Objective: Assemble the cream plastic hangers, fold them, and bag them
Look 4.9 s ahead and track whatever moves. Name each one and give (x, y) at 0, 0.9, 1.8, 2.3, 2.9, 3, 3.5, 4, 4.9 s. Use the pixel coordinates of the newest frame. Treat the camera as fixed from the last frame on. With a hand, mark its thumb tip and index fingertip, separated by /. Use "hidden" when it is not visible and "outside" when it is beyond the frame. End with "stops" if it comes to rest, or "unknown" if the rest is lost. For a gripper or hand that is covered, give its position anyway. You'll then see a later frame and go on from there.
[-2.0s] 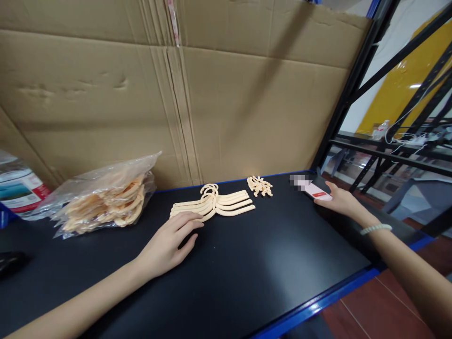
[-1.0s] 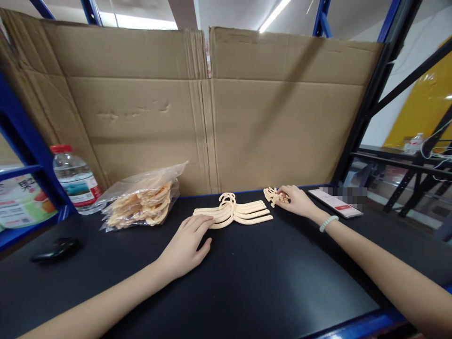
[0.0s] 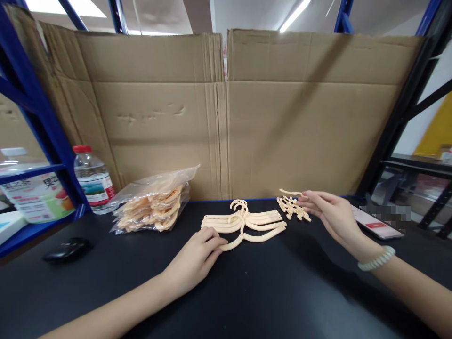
cream plastic hanger body: (242, 235) (234, 227) (236, 229) (236, 228) (225, 209) (223, 208) (241, 251) (240, 242) (242, 249)
cream notched hanger extension: (294, 193) (302, 205) (294, 215) (293, 215) (295, 207) (295, 205) (311, 254) (305, 241) (309, 246)
left hand: (219, 247)/(229, 246) (217, 238)/(224, 235) (218, 239)/(225, 237) (218, 238)/(226, 238) (214, 232)/(220, 228) (213, 231)/(216, 226) (214, 265)/(215, 271) (214, 250)/(214, 259) (208, 230)/(211, 229)
right hand: (305, 193)/(302, 195) (290, 219)/(292, 218) (289, 225)/(293, 227) (283, 225)/(289, 225) (300, 202)/(296, 204) (301, 203)/(299, 203) (320, 250)/(315, 251) (317, 242)/(314, 243) (309, 210)/(307, 212)

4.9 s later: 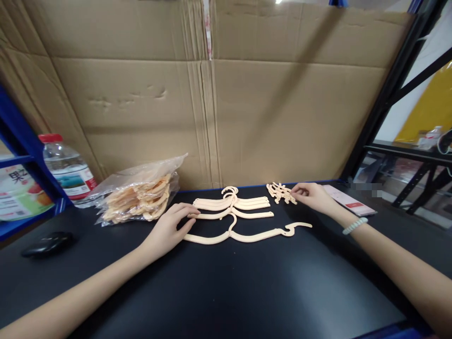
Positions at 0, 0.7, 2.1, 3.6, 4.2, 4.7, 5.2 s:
cream plastic hanger body: (232, 210) (232, 210) (231, 205) (221, 194) (224, 200) (226, 201) (228, 203)
cream notched hanger extension: (292, 192) (292, 191) (289, 180) (285, 193) (279, 198) stops
right hand: (294, 194)/(292, 196) (292, 192)/(291, 193) (297, 176)/(297, 178) (273, 204)/(274, 203) (272, 205)/(273, 208) stops

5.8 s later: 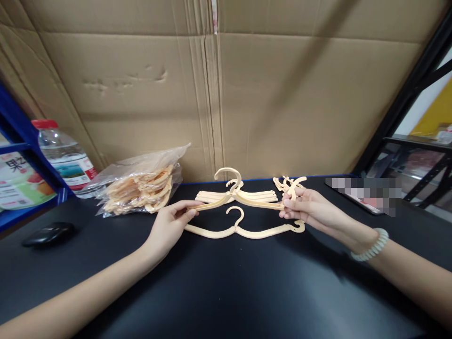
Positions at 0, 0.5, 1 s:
cream notched hanger extension: (292, 189) (296, 187) (304, 188)

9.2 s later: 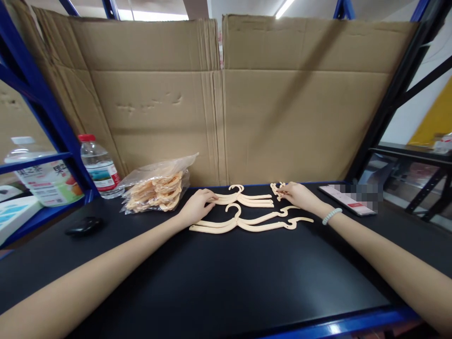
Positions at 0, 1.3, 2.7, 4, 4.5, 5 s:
left hand: (213, 204)/(218, 202) (213, 217)/(215, 213) (214, 217)/(215, 213) (212, 216)/(216, 213) stops
right hand: (282, 194)/(278, 197) (285, 187)/(286, 188) (281, 194)/(280, 191) (277, 206)/(283, 209) (273, 208)/(280, 210) (271, 209)/(278, 209)

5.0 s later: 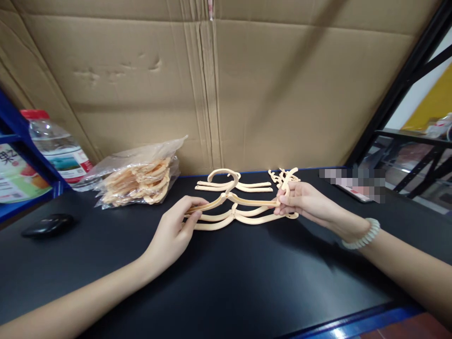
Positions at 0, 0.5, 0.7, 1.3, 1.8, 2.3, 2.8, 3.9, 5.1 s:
cream plastic hanger body: (227, 194) (226, 194) (226, 193) (225, 186) (217, 182) (239, 215) (234, 220) (231, 212) (229, 212)
cream notched hanger extension: (286, 184) (287, 182) (287, 182) (292, 180) (293, 181) (301, 207) (296, 213) (292, 206) (292, 206)
left hand: (201, 210)/(207, 206) (202, 210)/(207, 207) (201, 209)/(207, 206) (203, 210)/(208, 207) (200, 207)/(202, 204) (207, 227)/(209, 226) (205, 228)/(208, 234) (199, 220)/(208, 217) (213, 185)/(219, 181)
right hand: (274, 201)/(281, 199) (273, 201)/(280, 199) (273, 200)/(281, 198) (273, 195)/(282, 194) (294, 174)/(288, 177) (301, 205)/(304, 206) (295, 213)/(297, 211) (290, 190)/(291, 194) (283, 182)/(273, 183)

